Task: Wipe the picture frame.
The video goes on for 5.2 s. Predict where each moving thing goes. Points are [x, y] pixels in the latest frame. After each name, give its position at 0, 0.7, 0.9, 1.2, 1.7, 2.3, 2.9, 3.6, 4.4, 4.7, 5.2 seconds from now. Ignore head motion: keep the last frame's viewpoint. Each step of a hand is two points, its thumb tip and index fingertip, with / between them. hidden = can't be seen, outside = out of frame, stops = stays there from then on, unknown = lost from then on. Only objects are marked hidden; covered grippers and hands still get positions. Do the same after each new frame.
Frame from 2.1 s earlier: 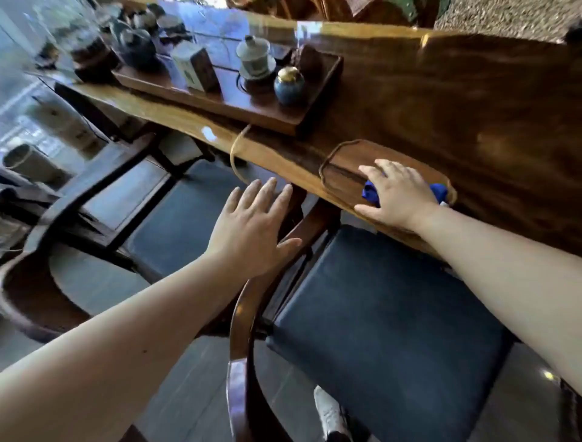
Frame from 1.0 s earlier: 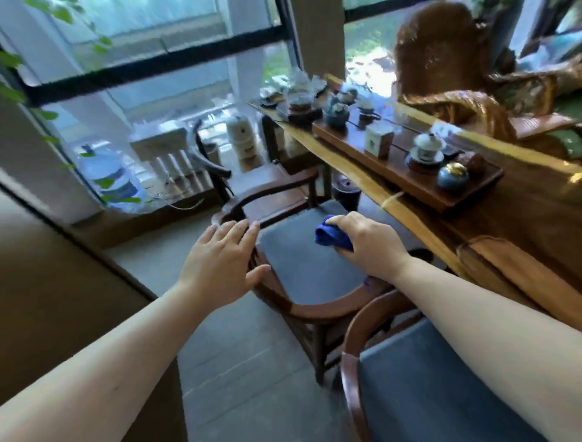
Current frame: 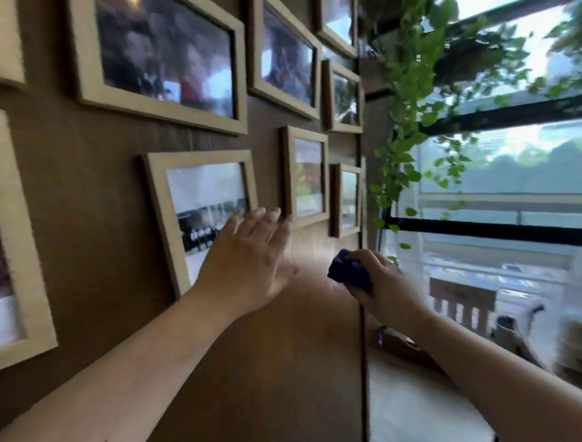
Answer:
blue cloth: [350, 272] [190, 187] [183, 190] [230, 180] [232, 200] [245, 224] [231, 261] [228, 154] [187, 26] [223, 46] [189, 59]
left hand: [296, 266]/[282, 219] [186, 219]/[164, 152] [181, 222]/[161, 154] [181, 227]/[159, 155] [184, 227]/[161, 154] [182, 227]/[159, 154] [179, 230]/[160, 156] [164, 166]/[134, 103] [129, 100]/[81, 10] [132, 99]/[85, 1] [132, 98]/outside
right hand: [345, 287]/[346, 259] [197, 210]/[189, 179] [166, 205]/[177, 178] [226, 190]/[230, 181] [230, 215]/[231, 202] [249, 241]/[246, 229] [234, 277]/[233, 272] [226, 173]/[223, 152] [179, 33]/[183, 12] [219, 44]/[226, 28] [182, 74]/[183, 52]

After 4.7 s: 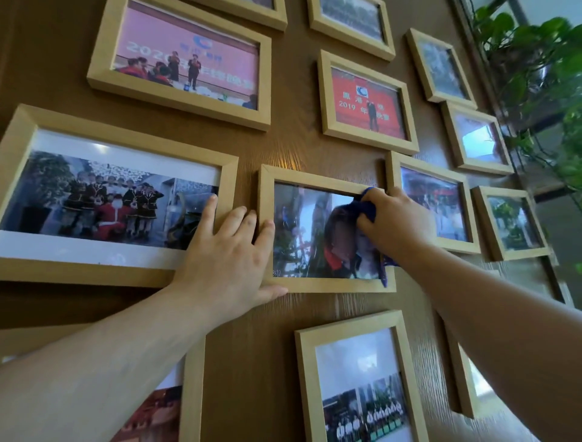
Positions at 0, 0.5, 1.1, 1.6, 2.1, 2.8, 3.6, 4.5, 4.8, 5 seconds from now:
blue cloth: [366, 214] [337, 236] [288, 250] [350, 269] [392, 256] [466, 228] [416, 181] [437, 192] [449, 201] [415, 198]
left hand: [290, 286]/[266, 217] [291, 285]/[268, 215] [288, 287]/[264, 221] [289, 286]/[260, 224] [306, 280]/[277, 223] [423, 259]/[405, 217] [419, 240]/[382, 197] [435, 237]/[404, 187] [430, 237]/[403, 187] [430, 236]/[404, 188]
right hand: [361, 213]/[366, 198] [330, 249]/[331, 229] [279, 265]/[274, 243] [341, 270]/[339, 261] [390, 269]/[390, 252] [464, 232]/[459, 216] [417, 188]/[415, 172] [433, 198]/[433, 182] [449, 204]/[449, 187] [416, 207]/[412, 187]

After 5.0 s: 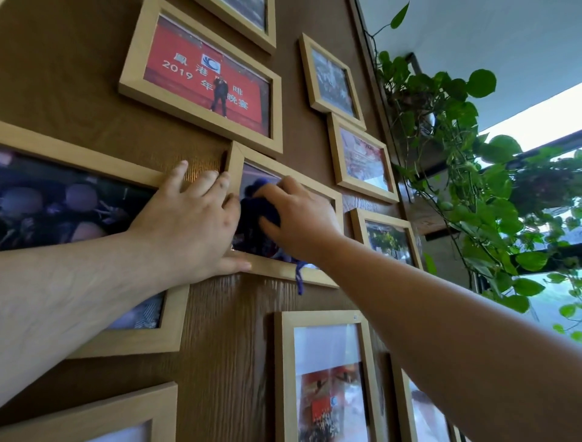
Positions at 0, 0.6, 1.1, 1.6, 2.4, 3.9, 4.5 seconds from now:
blue cloth: [260, 208] [308, 246] [294, 244] [336, 337] [351, 360] outside outside
left hand: [258, 259]/[239, 190] [257, 262]/[236, 187] [266, 264]/[253, 197] [312, 397]/[304, 309] [303, 398]/[298, 308] stops
right hand: [258, 220]/[257, 192] [303, 256]/[299, 233] [285, 254]/[282, 230] [332, 351]/[327, 323] [341, 367]/[340, 345] outside outside

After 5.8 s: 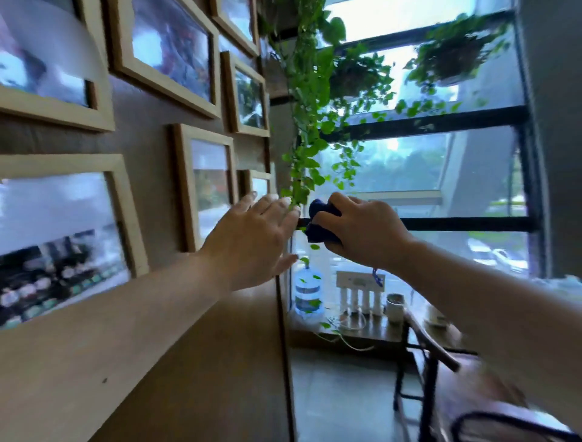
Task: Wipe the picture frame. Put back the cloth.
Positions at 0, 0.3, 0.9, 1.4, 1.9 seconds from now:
blue cloth: [321, 223] [443, 289] outside hidden hidden
left hand: [295, 258]/[289, 210] [384, 321]/[377, 267] outside unknown
right hand: [333, 244]/[329, 226] [444, 310]/[440, 287] outside unknown

